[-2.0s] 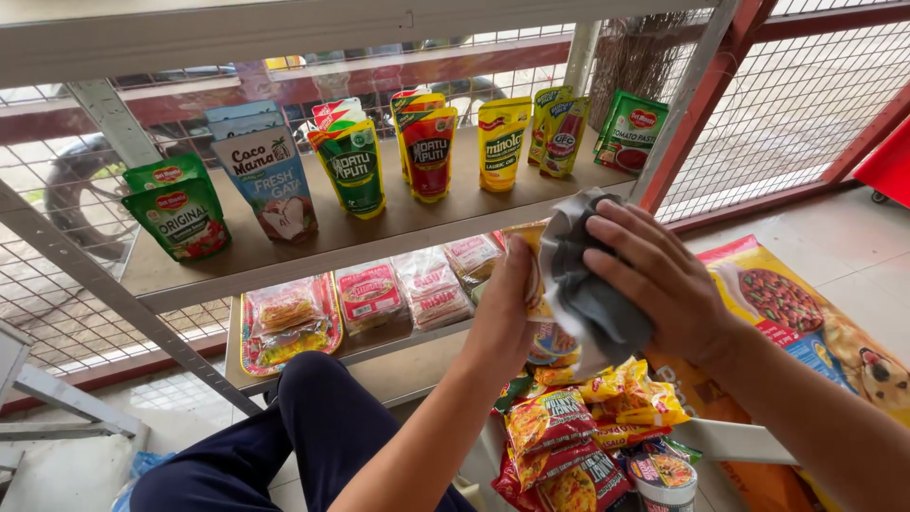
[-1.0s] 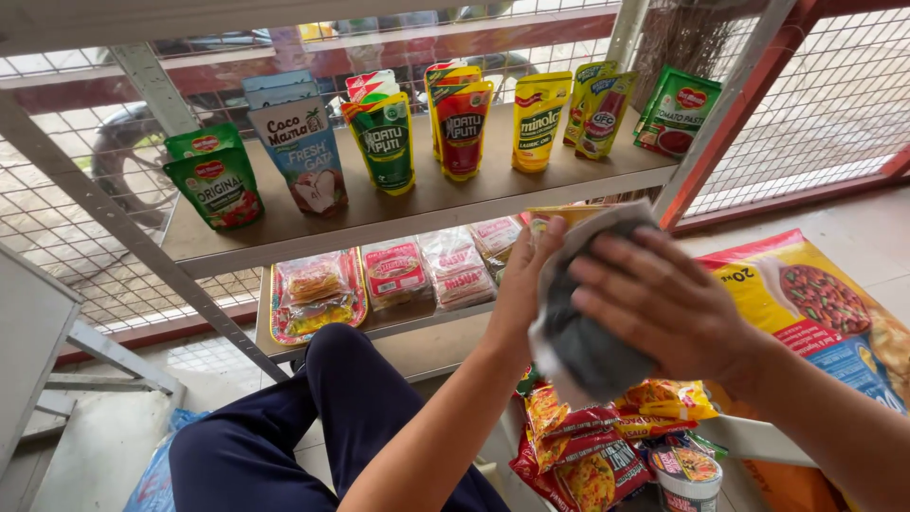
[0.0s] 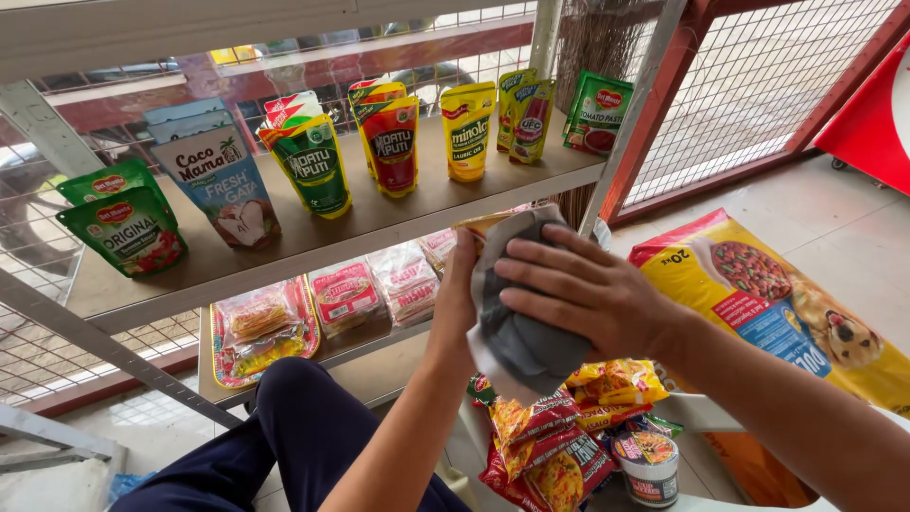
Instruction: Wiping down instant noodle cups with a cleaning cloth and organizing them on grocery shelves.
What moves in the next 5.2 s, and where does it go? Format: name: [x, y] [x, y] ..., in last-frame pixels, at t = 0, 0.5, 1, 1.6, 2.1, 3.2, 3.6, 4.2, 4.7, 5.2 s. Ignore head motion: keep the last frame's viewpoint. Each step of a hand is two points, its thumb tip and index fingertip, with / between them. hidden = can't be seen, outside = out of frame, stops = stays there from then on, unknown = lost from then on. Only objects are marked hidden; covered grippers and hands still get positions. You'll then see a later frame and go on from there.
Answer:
yellow instant noodle cup: [502, 256] [495, 262] [494, 273] [497, 268] [511, 265] [499, 265] [501, 268] [508, 268] [517, 266] [519, 267]
gray and white cleaning cloth: [526, 307] [533, 298] [521, 302] [518, 313] [522, 349] [532, 305] [532, 308] [533, 302] [529, 353] [532, 342]
left hand: [453, 238]/[507, 232] [468, 243]/[512, 232] [461, 250]/[521, 244] [462, 252]/[493, 246] [452, 247]/[501, 246] [464, 248]/[484, 242] [459, 246]/[489, 244] stops
right hand: [536, 338]/[506, 292] [532, 322]/[507, 288] [527, 329]/[499, 288] [527, 334]/[506, 285] [531, 359]/[502, 321] [532, 327]/[502, 300] [532, 338]/[503, 305] [536, 321]/[518, 278] [540, 351]/[514, 320] [539, 353]/[506, 327]

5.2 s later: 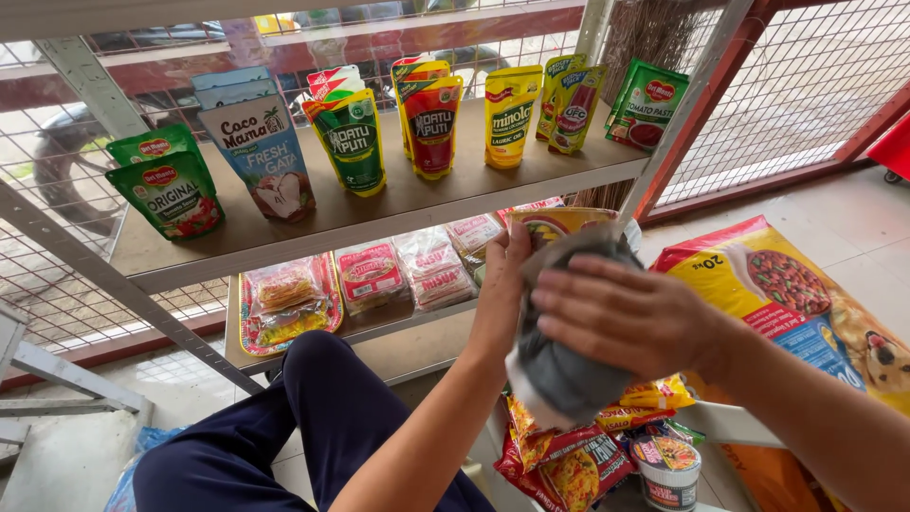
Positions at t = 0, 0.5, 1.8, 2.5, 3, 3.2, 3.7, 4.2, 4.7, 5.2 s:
yellow instant noodle cup: [559, 253] [554, 255] [552, 255] [557, 264] [561, 266] [559, 260] [546, 250] [561, 262] [562, 268] [557, 275]
gray and white cleaning cloth: [572, 330] [591, 290] [572, 325] [573, 347] [567, 345] [580, 311] [589, 312] [566, 353] [575, 354] [596, 316]
left hand: [510, 225]/[535, 231] [517, 231]/[543, 240] [500, 227]/[529, 233] [517, 236]/[558, 230] [497, 228]/[548, 229] [514, 235]/[533, 222] [523, 235]/[537, 224] [517, 237]/[531, 235] [521, 234]/[535, 237] [542, 249]/[550, 230]
right hand: [577, 342]/[546, 313] [586, 324]/[566, 287] [573, 349]/[544, 316] [582, 350]/[560, 316] [568, 379]/[534, 334] [573, 341]/[563, 275] [568, 362]/[567, 270] [571, 342]/[550, 299] [572, 351]/[548, 321] [591, 330]/[572, 310]

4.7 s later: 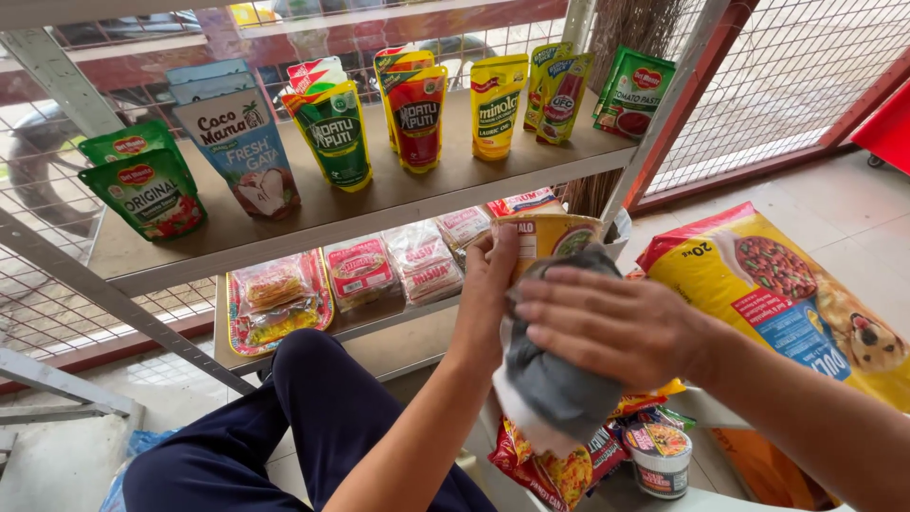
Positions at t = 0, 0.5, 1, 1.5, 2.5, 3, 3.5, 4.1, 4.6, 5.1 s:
gray and white cleaning cloth: [560, 350] [581, 310] [581, 299] [563, 316] [573, 313] [576, 289] [567, 301] [569, 321] [572, 296] [567, 321]
left hand: [506, 228]/[521, 230] [526, 243]/[535, 224] [505, 230]/[524, 225] [487, 227]/[520, 214] [499, 233]/[548, 228] [505, 227]/[538, 217] [508, 236]/[523, 222] [508, 236]/[514, 217] [509, 241]/[514, 221] [519, 245]/[503, 218]
right hand: [558, 346]/[532, 316] [576, 325]/[556, 305] [573, 309]/[560, 282] [564, 325]/[549, 284] [571, 339]/[542, 301] [566, 318]/[551, 277] [571, 306]/[554, 267] [569, 323]/[549, 293] [568, 309]/[562, 265] [566, 326]/[567, 273]

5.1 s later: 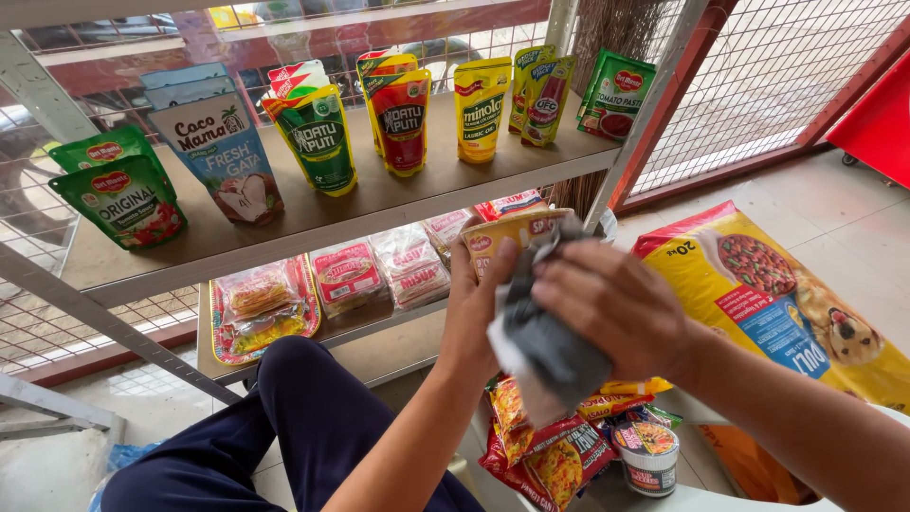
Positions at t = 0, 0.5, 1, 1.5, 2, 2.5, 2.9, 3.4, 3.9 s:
gray and white cleaning cloth: [549, 324] [542, 330] [548, 333] [543, 318] [552, 309] [548, 326] [534, 321] [531, 354] [551, 311]
left hand: [501, 248]/[486, 221] [471, 237]/[503, 233] [486, 226]/[505, 220] [486, 235]/[495, 220] [476, 229]/[523, 223] [485, 233]/[514, 222] [471, 226]/[510, 223] [487, 233]/[499, 224] [524, 280]/[510, 230]
right hand: [548, 329]/[548, 276] [551, 326]/[529, 295] [547, 339]/[514, 303] [543, 342]/[515, 300] [540, 330]/[526, 278] [543, 353]/[524, 294] [534, 351]/[517, 283] [539, 361]/[514, 320] [546, 349]/[537, 267]

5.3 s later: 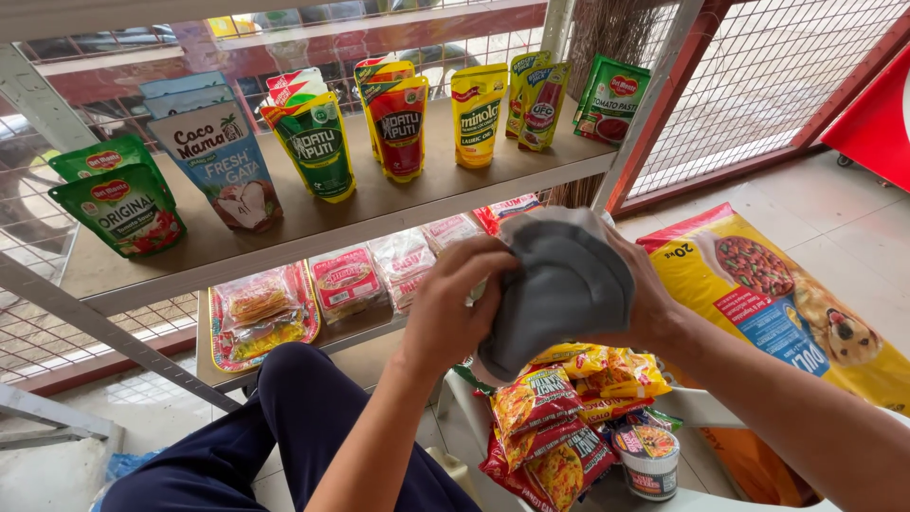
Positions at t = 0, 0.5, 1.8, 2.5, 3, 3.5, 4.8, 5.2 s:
yellow instant noodle cup: hidden hidden [548, 280] [568, 237] [580, 211] [576, 217] [532, 281] [552, 262]
gray and white cleaning cloth: [557, 292] [540, 256] [497, 263] [523, 272] [542, 266] [513, 277] [475, 260] [494, 270]
left hand: [502, 280]/[499, 249] [558, 293]/[495, 220] [489, 238]/[500, 210] [503, 252]/[505, 212] [520, 265]/[500, 208] [493, 251]/[516, 229] [464, 228]/[504, 231] [483, 239]/[515, 231]
right hand: [546, 326]/[536, 243] [532, 321]/[542, 231] [537, 324]/[566, 219] [544, 297]/[593, 188] [565, 279]/[611, 179] [556, 298]/[614, 179] [541, 316]/[568, 216] [546, 307]/[589, 196]

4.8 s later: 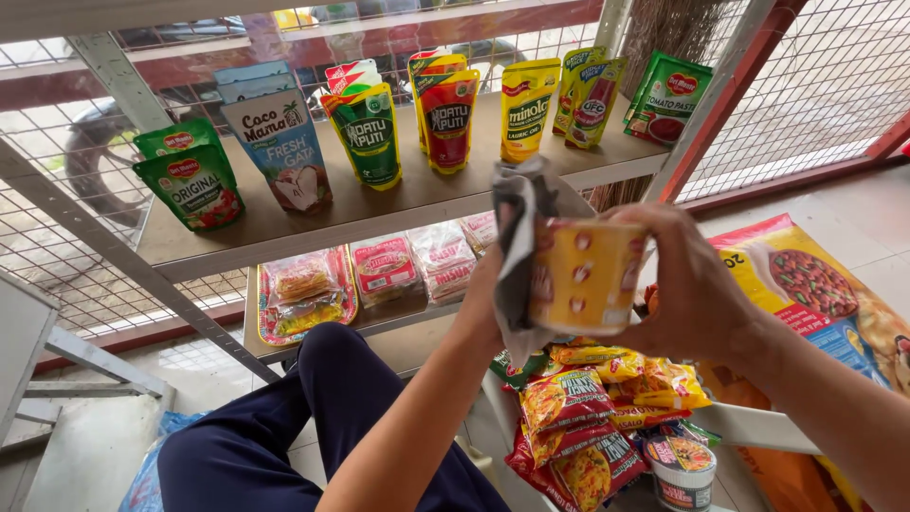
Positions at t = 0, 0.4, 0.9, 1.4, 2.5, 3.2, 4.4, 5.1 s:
yellow instant noodle cup: [584, 276] [607, 259] [588, 275] [607, 258] [584, 269] [576, 290] [583, 280] [589, 297]
gray and white cleaning cloth: [523, 253] [543, 263] [534, 254] [552, 277] [521, 260] [512, 267] [521, 263] [513, 260]
left hand: [516, 220]/[555, 225] [537, 231]/[567, 226] [535, 232]/[538, 211] [555, 254]/[567, 248] [549, 261]/[546, 236] [517, 248]/[554, 244] [544, 251]/[538, 220] [510, 236]/[552, 237]
right hand: [590, 313]/[630, 211] [595, 304]/[654, 192] [579, 317]/[622, 203] [594, 301]/[649, 193] [580, 317]/[630, 211] [578, 340]/[622, 219] [595, 322]/[628, 226] [584, 346]/[635, 229]

